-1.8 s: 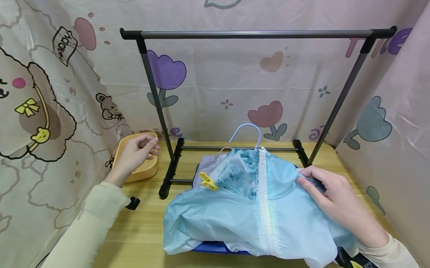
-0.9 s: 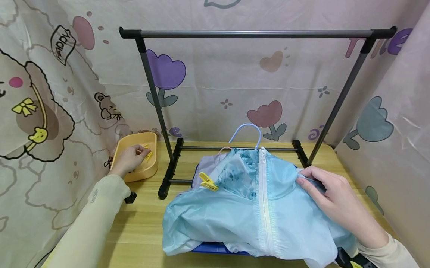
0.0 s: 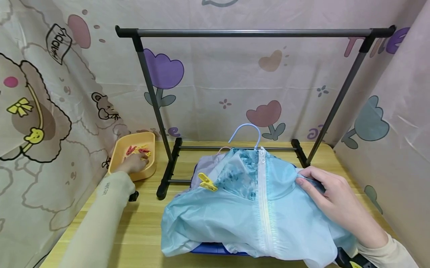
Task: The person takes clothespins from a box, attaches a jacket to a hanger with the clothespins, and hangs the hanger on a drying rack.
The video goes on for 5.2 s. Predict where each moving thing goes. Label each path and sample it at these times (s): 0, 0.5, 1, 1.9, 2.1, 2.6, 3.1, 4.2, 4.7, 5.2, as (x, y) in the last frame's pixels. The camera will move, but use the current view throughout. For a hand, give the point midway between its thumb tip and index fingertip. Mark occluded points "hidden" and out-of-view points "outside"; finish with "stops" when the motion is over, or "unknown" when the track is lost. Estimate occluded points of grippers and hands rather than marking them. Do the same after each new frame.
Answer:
light blue plastic hanger: (256, 147) (256, 148) (256, 148) (256, 147) (256, 147) (256, 147) (256, 147) (244, 150) stops
yellow clothespin: hidden hidden hidden hidden hidden hidden (145, 162) (147, 150) (163, 139) (177, 136)
left hand: (141, 160) (142, 161) (142, 162) (143, 165) (141, 166) (138, 166) (137, 166) (141, 153) (154, 142) (168, 139)

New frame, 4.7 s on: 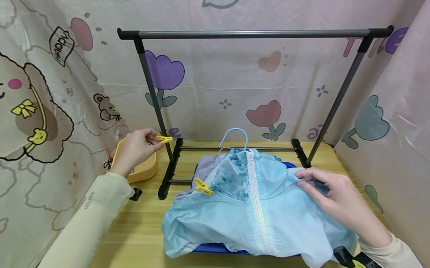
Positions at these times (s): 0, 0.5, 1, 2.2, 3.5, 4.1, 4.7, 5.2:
light blue plastic hanger: (245, 149) (245, 148) (244, 149) hidden (234, 149) stops
yellow clothespin: (164, 139) (178, 136) (193, 138) (247, 156) (280, 175) (283, 177) (287, 179) (287, 179)
left hand: (155, 143) (169, 139) (182, 141) (240, 160) (267, 175) (271, 176) (273, 178) (274, 178)
right hand: (294, 184) (297, 185) (300, 185) (299, 186) (301, 189) stops

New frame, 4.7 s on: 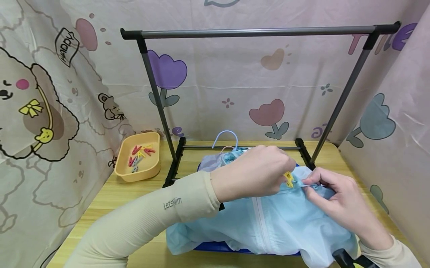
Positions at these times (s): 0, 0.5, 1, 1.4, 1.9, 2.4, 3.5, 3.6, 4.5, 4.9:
light blue plastic hanger: (236, 149) (236, 149) (236, 149) (235, 149) (235, 148) (230, 133) (236, 146) (236, 148) (238, 147) (240, 145)
yellow clothespin: (289, 179) (289, 179) (291, 177) (292, 176) (290, 175) (290, 175) (292, 175) (293, 175) (295, 173) (296, 171)
yellow clothespin: hidden hidden hidden hidden hidden (211, 193) (210, 190) (209, 190) (207, 182) (208, 178)
left hand: (275, 177) (276, 178) (289, 179) (293, 179) (288, 169) (272, 161) (233, 159) (229, 159) (196, 162) (194, 175)

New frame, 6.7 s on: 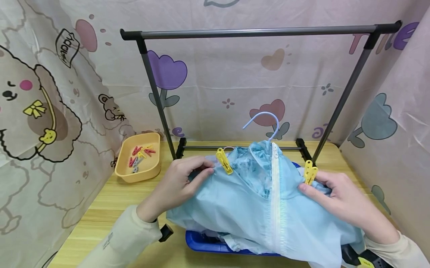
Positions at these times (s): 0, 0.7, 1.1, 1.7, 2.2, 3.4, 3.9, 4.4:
light blue zip jacket: (269, 206) (275, 198) (280, 188) (287, 171) (292, 159) (298, 133) (297, 137) (298, 140)
light blue plastic hanger: (271, 139) (283, 127) (296, 113) (314, 88) (324, 71) (364, 13) (359, 18) (359, 21)
yellow clothespin: (310, 173) (322, 163) (333, 152) (347, 134) (356, 122) (380, 92) (378, 94) (379, 97)
yellow clothespin: (224, 162) (233, 148) (242, 130) (254, 103) (261, 85) (275, 21) (273, 27) (273, 30)
left hand: (209, 173) (208, 156) (203, 147) (225, 163) (248, 178) (281, 198) (260, 218) unknown
right hand: (303, 191) (316, 182) (321, 169) (329, 149) (335, 136) (344, 103) stops

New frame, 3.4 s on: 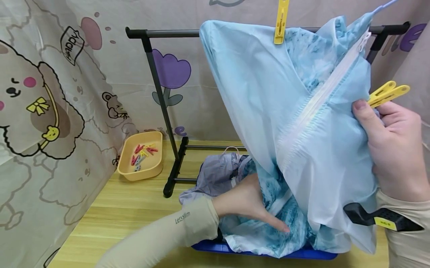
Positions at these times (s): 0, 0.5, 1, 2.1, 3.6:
light blue zip jacket: (302, 134) (302, 138) (302, 141) (303, 131) (315, 118)
light blue plastic hanger: (373, 13) (368, 18) (368, 21) (395, 10) hidden
yellow clothespin: (388, 94) (386, 96) (387, 98) (398, 94) (403, 84)
yellow clothespin: (282, 20) (279, 27) (279, 30) (300, 14) (308, 6)
left hand: (285, 199) (263, 219) unknown
right hand: (351, 104) (351, 105) (352, 107) (363, 102) (368, 90)

